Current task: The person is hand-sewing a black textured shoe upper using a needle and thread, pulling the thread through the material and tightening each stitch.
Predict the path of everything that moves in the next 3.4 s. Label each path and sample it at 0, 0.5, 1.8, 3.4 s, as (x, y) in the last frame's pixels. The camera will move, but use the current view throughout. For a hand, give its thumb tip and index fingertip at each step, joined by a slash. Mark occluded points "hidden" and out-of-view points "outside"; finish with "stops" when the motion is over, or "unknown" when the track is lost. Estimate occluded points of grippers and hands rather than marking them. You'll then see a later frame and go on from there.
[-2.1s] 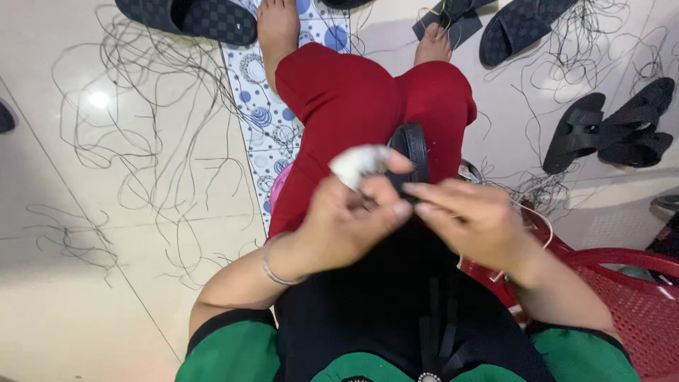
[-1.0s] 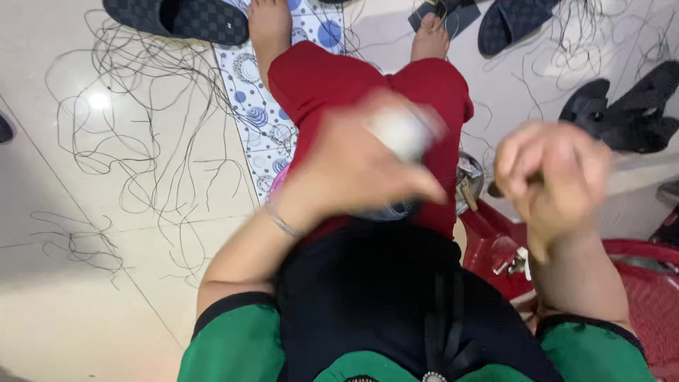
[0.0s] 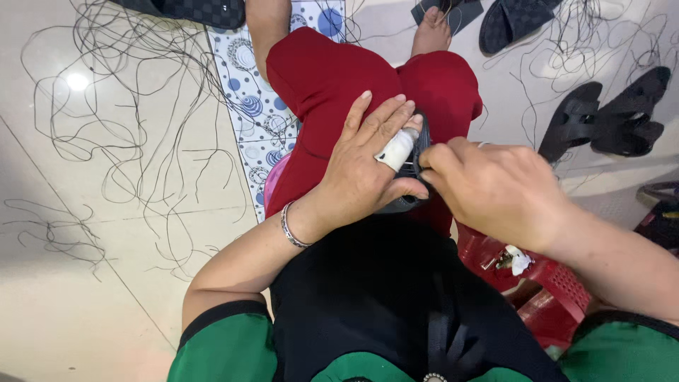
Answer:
sewing awl with hooked needle: (420, 169) (440, 174) (561, 193) (470, 190)
black sewing thread: (310, 155) hidden (472, 181) hidden
left hand: (433, 196)/(421, 120) (418, 237)/(410, 212) (401, 170)/(411, 129) (380, 131)/(378, 115)
right hand: (432, 176)/(441, 163) (445, 185)/(448, 165) (550, 210)/(518, 168) (492, 156)/(475, 185)

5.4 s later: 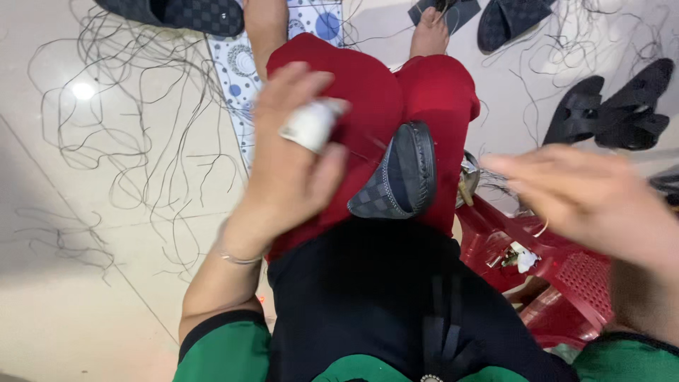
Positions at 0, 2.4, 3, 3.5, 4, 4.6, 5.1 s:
black checkered slide sandal: (399, 174) (399, 174) (399, 174) (399, 174) (394, 170) (424, 175) (387, 176)
sewing awl with hooked needle: (507, 180) (470, 169) (502, 167) (438, 163) (416, 159) (461, 167) (456, 166)
black sewing thread: (371, 141) hidden hidden (324, 147) hidden hidden hidden
left hand: (342, 149)/(343, 105) (350, 155)/(372, 118) (433, 193)/(427, 140) (277, 110)/(258, 86) (417, 188)/(401, 125) (398, 189)/(410, 184) (380, 170)/(366, 131)
right hand: (526, 187)/(491, 156) (482, 156)/(465, 125) (478, 155)/(464, 159) (471, 175)/(431, 156) (431, 165)/(435, 154) (481, 183)/(448, 155) (489, 181)/(413, 157)

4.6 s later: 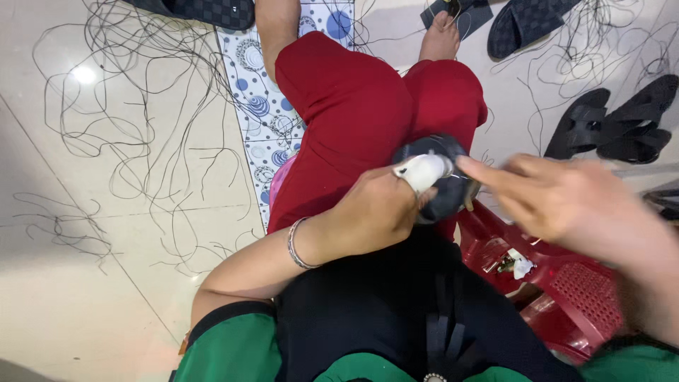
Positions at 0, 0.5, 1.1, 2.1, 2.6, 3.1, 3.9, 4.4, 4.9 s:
black checkered slide sandal: (440, 183) (405, 183) (417, 182) (409, 182) (409, 182) (409, 182) (426, 184) (449, 183) (441, 170)
sewing awl with hooked needle: (475, 176) (471, 175) (443, 173) (464, 183) (476, 188) (534, 189) (476, 218) (486, 197) (448, 184)
black sewing thread: hidden hidden (409, 170) (480, 139) (450, 180) (478, 174) (334, 166) stops
left hand: (412, 195)/(424, 190) (398, 175)/(386, 136) (410, 185)/(417, 171) (376, 178)/(384, 170) (328, 85)/(361, 45) (455, 201)/(446, 151) (243, 163)/(265, 164) (452, 219)/(445, 144) (452, 202)/(444, 134)
right hand: (494, 193)/(464, 164) (502, 192)/(429, 164) (457, 182)/(452, 162) (615, 130)/(615, 128) (459, 195)/(449, 190) (519, 168)/(486, 178) (462, 200)/(488, 179) (486, 211)/(466, 194) (461, 188)/(465, 181)

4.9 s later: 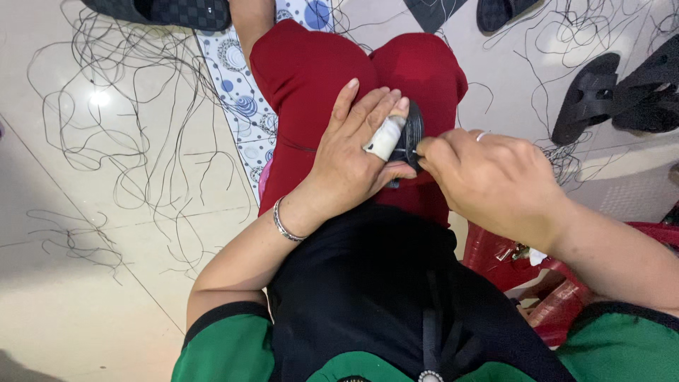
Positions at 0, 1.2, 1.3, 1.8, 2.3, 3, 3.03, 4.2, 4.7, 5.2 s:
sewing awl with hooked needle: (418, 155) (473, 208) (482, 212) (475, 188) (468, 165) hidden hidden (460, 124) (459, 124) (522, 117)
black sewing thread: (297, 146) (433, 183) (448, 197) (476, 153) (335, 141) hidden hidden hidden hidden hidden
left hand: (422, 173)/(405, 101) (383, 155)/(387, 130) (372, 163)/(371, 134) (360, 209)/(342, 211) (229, 73)/(276, 91) (284, 150)/(289, 173) (288, 150)/(293, 174) (271, 94)/(272, 121) (274, 99)/(272, 127) (193, 121)/(203, 135)
right hand: (431, 158)/(436, 150) (462, 185)/(455, 207) (461, 208)/(450, 224) (435, 172)/(432, 148) (466, 137)/(454, 176) (454, 120)/(439, 127) (438, 125)/(425, 131) (442, 99)/(434, 115) (440, 102)/(431, 117) (502, 107)/(509, 81)

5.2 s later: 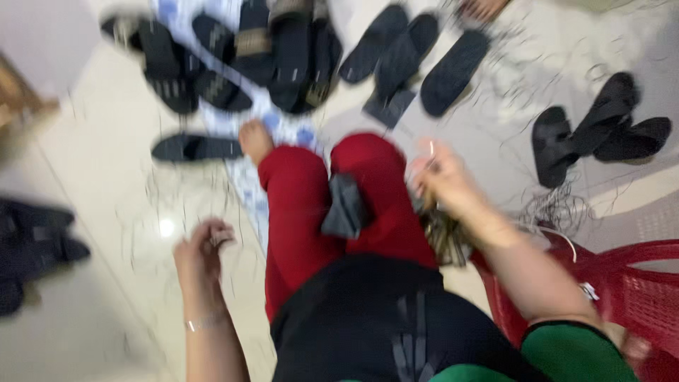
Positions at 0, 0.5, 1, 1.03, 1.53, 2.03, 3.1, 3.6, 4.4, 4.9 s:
black checkered slide sandal: (345, 206) (346, 206) (349, 200) (349, 200) (330, 196) (338, 208) (294, 205) (294, 205) (318, 201) (321, 206)
sewing awl with hooked needle: (432, 175) (367, 210) (352, 197) (352, 196) (352, 200) (419, 201) (383, 219) (375, 199) (382, 199) (340, 197)
black sewing thread: hidden (258, 232) (286, 224) (288, 224) (321, 215) (357, 205) (254, 188) (334, 204) (264, 207) hidden
left hand: (208, 224)/(214, 233) (346, 231)/(323, 190) (345, 212)/(330, 175) (345, 211)/(330, 176) (328, 233)/(332, 219) (330, 205)/(327, 178) (202, 200)/(234, 189) (323, 205)/(313, 184) (350, 221)/(333, 179) (343, 217)/(330, 185)
right hand: (412, 171)/(414, 154) (375, 219)/(358, 211) (365, 205)/(351, 192) (361, 205)/(352, 191) (358, 206)/(355, 196) (404, 212)/(392, 195) (372, 231)/(364, 214) (356, 191)/(361, 203) (394, 210)/(363, 202) (344, 200)/(338, 190)

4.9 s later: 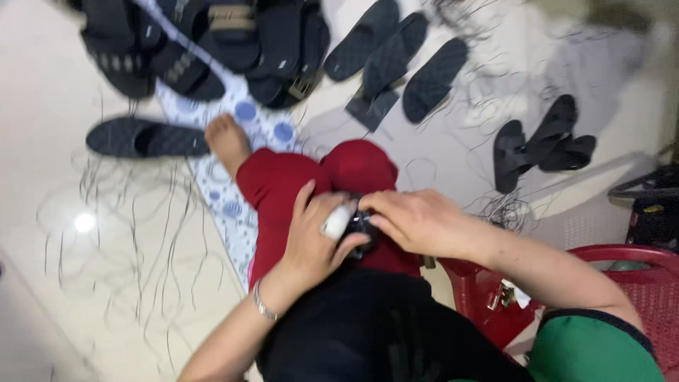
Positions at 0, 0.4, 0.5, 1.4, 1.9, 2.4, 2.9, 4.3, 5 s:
black checkered slide sandal: (361, 230) (374, 224) (381, 230) (377, 225) (371, 211) (368, 198) (369, 198) (367, 210) (358, 222)
sewing awl with hooked needle: (367, 214) (372, 213) (374, 214) (416, 220) (389, 196) (392, 185) (391, 185) (391, 193) (433, 212)
left hand: (367, 236)/(355, 201) (369, 255)/(367, 251) (368, 263)/(366, 259) (352, 220)/(347, 194) (342, 196)/(342, 190) (344, 189)/(343, 189) (349, 187)/(347, 188) (349, 195)/(347, 209) (356, 224)/(350, 219)
right hand: (374, 219)/(364, 206) (379, 219)/(368, 202) (380, 218)/(369, 201) (405, 214)/(390, 213) (376, 178)/(375, 194) (376, 170)/(375, 188) (376, 168)/(375, 187) (374, 177)/(372, 196) (423, 208)/(407, 196)

